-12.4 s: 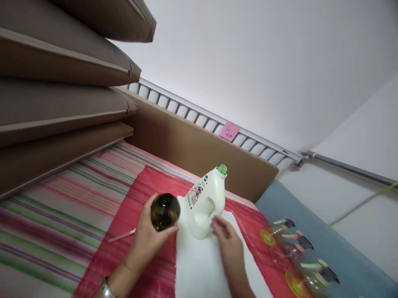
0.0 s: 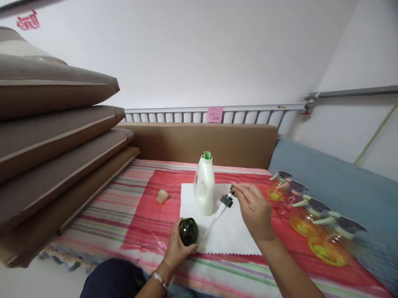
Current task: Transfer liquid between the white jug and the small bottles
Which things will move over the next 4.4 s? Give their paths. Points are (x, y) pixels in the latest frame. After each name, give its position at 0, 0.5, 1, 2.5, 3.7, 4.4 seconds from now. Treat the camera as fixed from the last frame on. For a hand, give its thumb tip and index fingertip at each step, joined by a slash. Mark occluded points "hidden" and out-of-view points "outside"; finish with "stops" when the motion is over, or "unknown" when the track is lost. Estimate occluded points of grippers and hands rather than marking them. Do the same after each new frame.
black pump head with white tube: (226, 200) (204, 190) (194, 214) (191, 216) stops
right hand: (236, 189)/(230, 184) (204, 181)/(198, 178) (201, 215)/(194, 210) (192, 220)/(190, 213) (191, 223)/(191, 213) (190, 224)/(191, 216)

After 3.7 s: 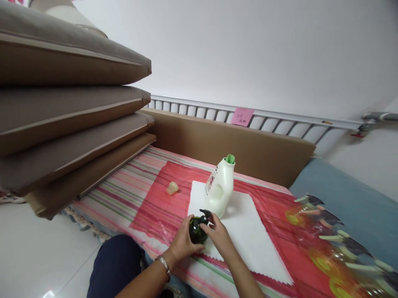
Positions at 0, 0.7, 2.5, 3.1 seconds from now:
left hand: (201, 247)/(194, 215) (201, 247)/(194, 216) (201, 238)/(193, 216) (199, 242)/(192, 215)

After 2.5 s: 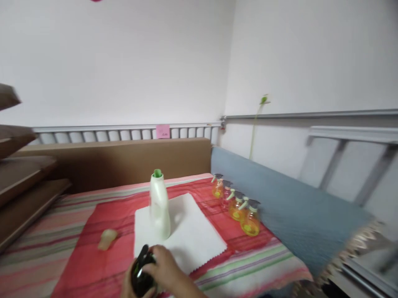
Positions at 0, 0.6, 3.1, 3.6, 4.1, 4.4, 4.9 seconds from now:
round dark green bottle: (142, 277) (148, 277) hidden (207, 184) stops
black pump head with white tube: (145, 255) (143, 256) hidden (208, 175) stops
right hand: (147, 270)/(148, 253) (151, 265)/(149, 239) unknown

